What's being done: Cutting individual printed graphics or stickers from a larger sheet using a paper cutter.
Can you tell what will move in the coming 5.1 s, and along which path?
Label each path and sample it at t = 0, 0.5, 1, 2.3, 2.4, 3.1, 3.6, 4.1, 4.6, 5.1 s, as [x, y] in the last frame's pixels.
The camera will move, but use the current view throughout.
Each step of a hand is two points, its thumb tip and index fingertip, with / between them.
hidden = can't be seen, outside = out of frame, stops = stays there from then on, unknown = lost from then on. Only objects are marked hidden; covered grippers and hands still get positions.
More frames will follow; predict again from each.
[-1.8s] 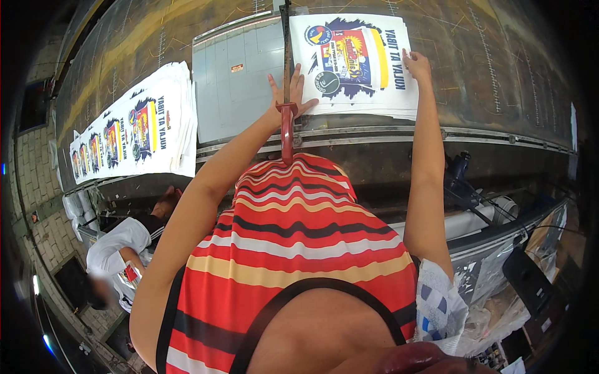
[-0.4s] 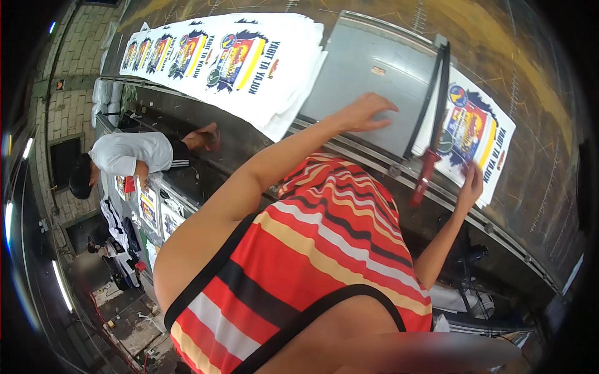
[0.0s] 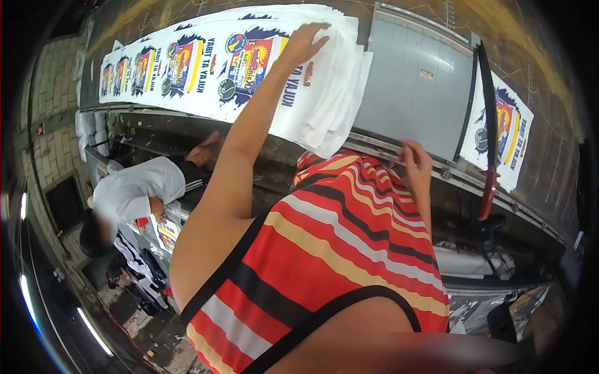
long white strips of printed paint-can graphics: [208, 67] [205, 64] [200, 65] [208, 65] [207, 65] [207, 65] [207, 64] [207, 65] [206, 58] [184, 63]
left hand: [328, 38]/[328, 25] [289, 4]/[290, 2] [328, 32]/[329, 25] [283, 67]/[268, 44] [282, 67]/[267, 44] [283, 67]/[266, 45] [289, 63]/[270, 44] [297, 57]/[289, 62] [278, 34]/[272, 35] [77, 44]/[78, 34]
right hand: [407, 148]/[403, 141] [325, 98]/[328, 89] [319, 98]/[326, 90] [327, 99]/[331, 83] [326, 99]/[331, 83] [324, 94]/[329, 82] [326, 94]/[330, 80] [320, 91]/[326, 77] [318, 89]/[326, 79] [291, 90]/[298, 86]

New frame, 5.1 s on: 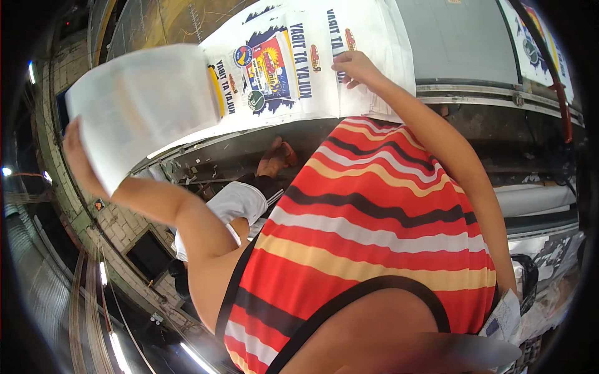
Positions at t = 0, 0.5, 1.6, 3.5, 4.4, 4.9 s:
long white strips of printed paint-can graphics: [211, 89] [201, 86] [224, 85] [299, 66] [292, 67] [291, 73]
left hand: [86, 122]/[82, 114] [304, 25]/[296, 26] [350, 43]/[337, 48] [231, 72]/[214, 72] [355, 7]/[353, 7] [327, 8]/[326, 9]
right hand: [331, 68]/[336, 62] [339, 53]/[344, 49] [343, 51]/[342, 57] unknown

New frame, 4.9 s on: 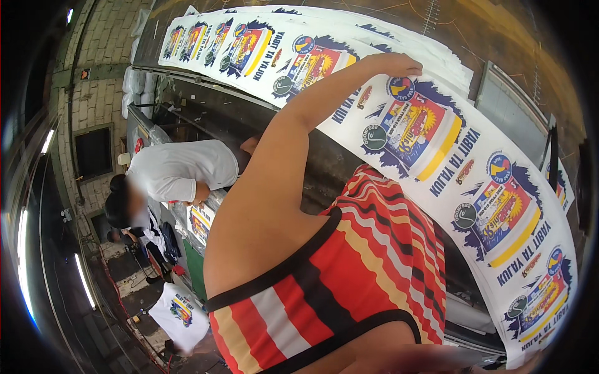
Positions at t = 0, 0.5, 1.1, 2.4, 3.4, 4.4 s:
long white strips of printed paint-can graphics: [351, 95] [360, 92] [402, 88] [419, 91] [429, 98] [432, 95]
paper cutter blade arm with red handle: [553, 164] [553, 164] [553, 164] [535, 226] [526, 227] [509, 214]
left hand: [420, 76]/[417, 74] [411, 68]/[413, 65] [327, 19]/[319, 8] [502, 175]/[520, 148] [504, 171]/[520, 143] [504, 170]/[519, 138]

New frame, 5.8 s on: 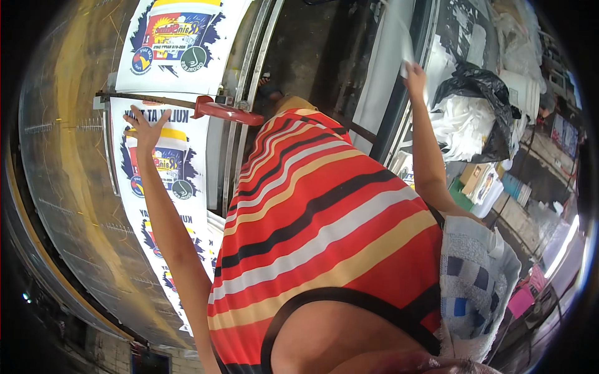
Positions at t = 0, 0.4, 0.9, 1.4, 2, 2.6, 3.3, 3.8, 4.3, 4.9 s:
long white strips of printed paint-can graphics: [168, 238] [164, 239] [163, 241] [163, 217] [163, 257] [163, 256] [168, 259] [163, 194] hidden hidden
paper cutter blade arm with red handle: [183, 104] [183, 104] [183, 104] [183, 104] [183, 104] [198, 111] [174, 103] [174, 103] [174, 103] [189, 118]
narrow white paper offcut: [404, 49] [436, 82] hidden hidden hidden hidden hidden hidden hidden hidden
left hand: [168, 112]/[131, 110] [169, 111]/[131, 105] [177, 107]/[139, 100] [183, 134]/[142, 131] [176, 130]/[134, 128] [175, 126]/[133, 125] [177, 123]/[134, 121] unknown
right hand: [405, 62]/[405, 63] [430, 95]/[441, 102] [168, 72]/[175, 71] [170, 28]/[179, 23] [176, 133]/[165, 97] [232, 124]/[215, 104] [158, 102]/[158, 89] [193, 4]/outside [149, 188]/[125, 157] [224, 136]/[208, 112]

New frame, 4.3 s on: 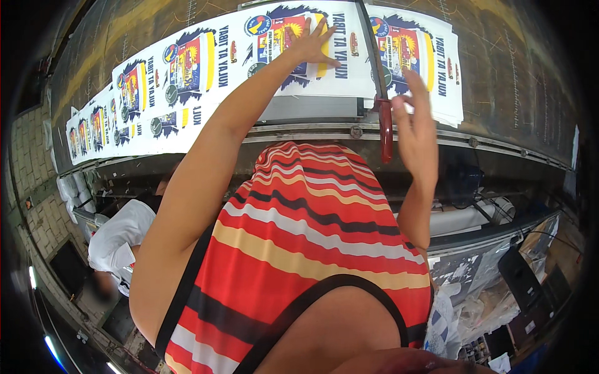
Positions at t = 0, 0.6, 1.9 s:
paper cutter blade arm with red handle: [379, 82] [369, 94] [394, 83]
right hand: [399, 100]/[407, 74] [362, 127]/[378, 111] [440, 73]/[444, 78]

